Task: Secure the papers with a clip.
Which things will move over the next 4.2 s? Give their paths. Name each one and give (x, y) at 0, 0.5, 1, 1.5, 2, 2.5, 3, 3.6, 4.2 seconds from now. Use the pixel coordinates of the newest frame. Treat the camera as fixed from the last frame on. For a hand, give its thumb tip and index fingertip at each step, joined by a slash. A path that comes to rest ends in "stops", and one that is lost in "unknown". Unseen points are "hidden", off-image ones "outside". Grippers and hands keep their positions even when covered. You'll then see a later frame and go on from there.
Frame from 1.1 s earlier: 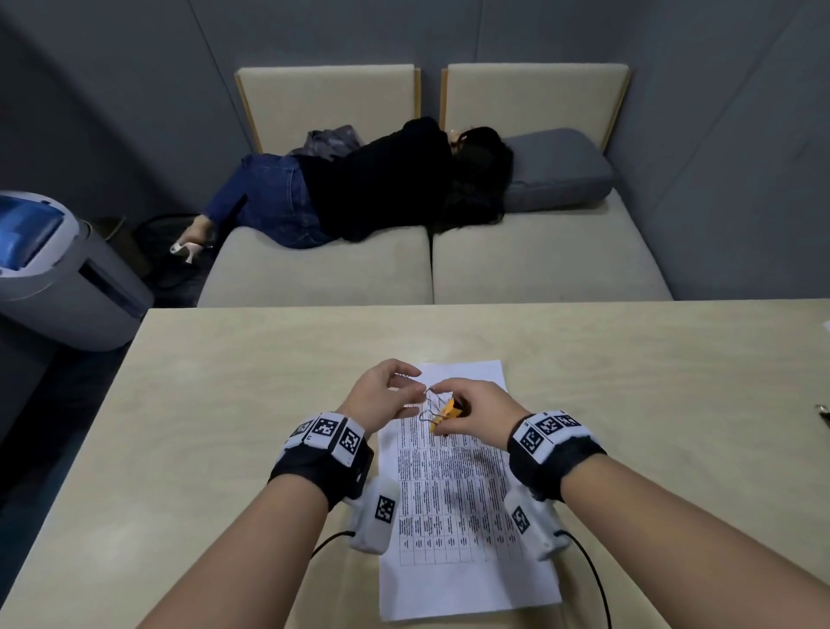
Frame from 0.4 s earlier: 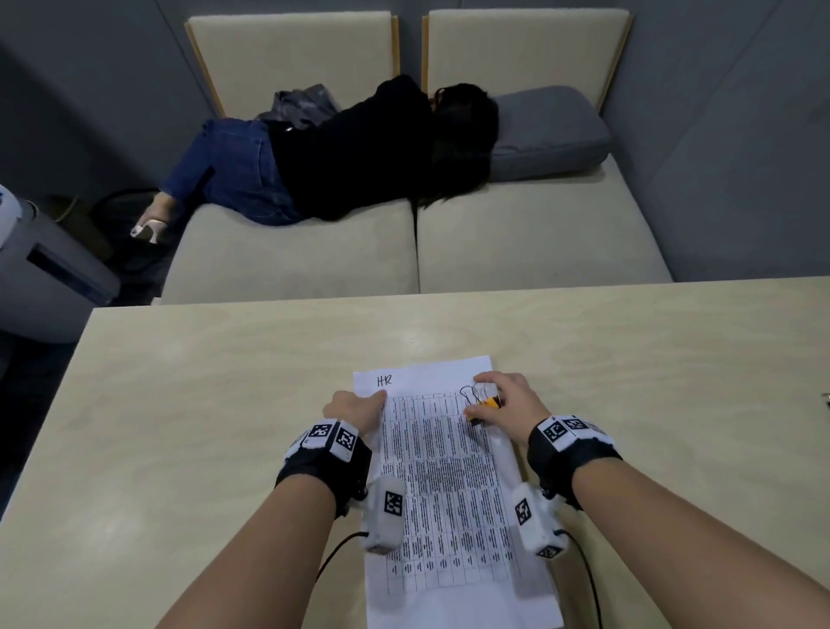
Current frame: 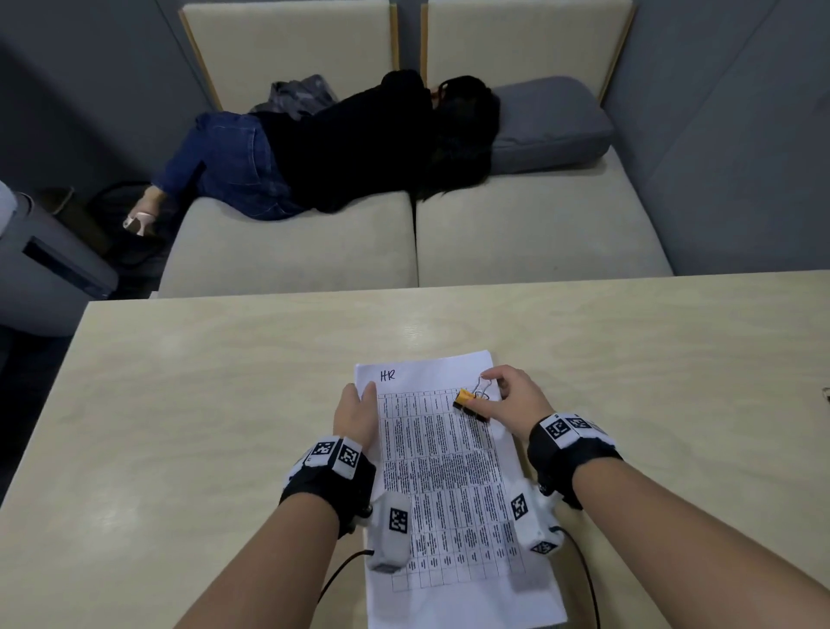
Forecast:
orange and black binder clip: (471, 405) (471, 386) (428, 343) (401, 351) (409, 358) (412, 354) (396, 359) (399, 366) (380, 354)
stack of printed white papers: (447, 485) (441, 487) (447, 490) (449, 494) (441, 492) (429, 489) (426, 488) (428, 486) (420, 475)
left hand: (369, 382)/(369, 400) (364, 383)/(368, 396) (375, 381)/(384, 384) (382, 382)/(392, 383) (385, 383)/(397, 380) (368, 384)/(380, 378) (371, 382)/(383, 377) (369, 378)/(380, 371) (348, 370)/(359, 377)
right hand: (465, 397)/(480, 378) (467, 390)/(479, 362) (426, 359)/(433, 310) (402, 357)/(412, 329) (403, 353)/(413, 332) (409, 342)/(418, 325) (390, 354)/(400, 334) (386, 359)/(392, 334) (458, 378)/(477, 368)

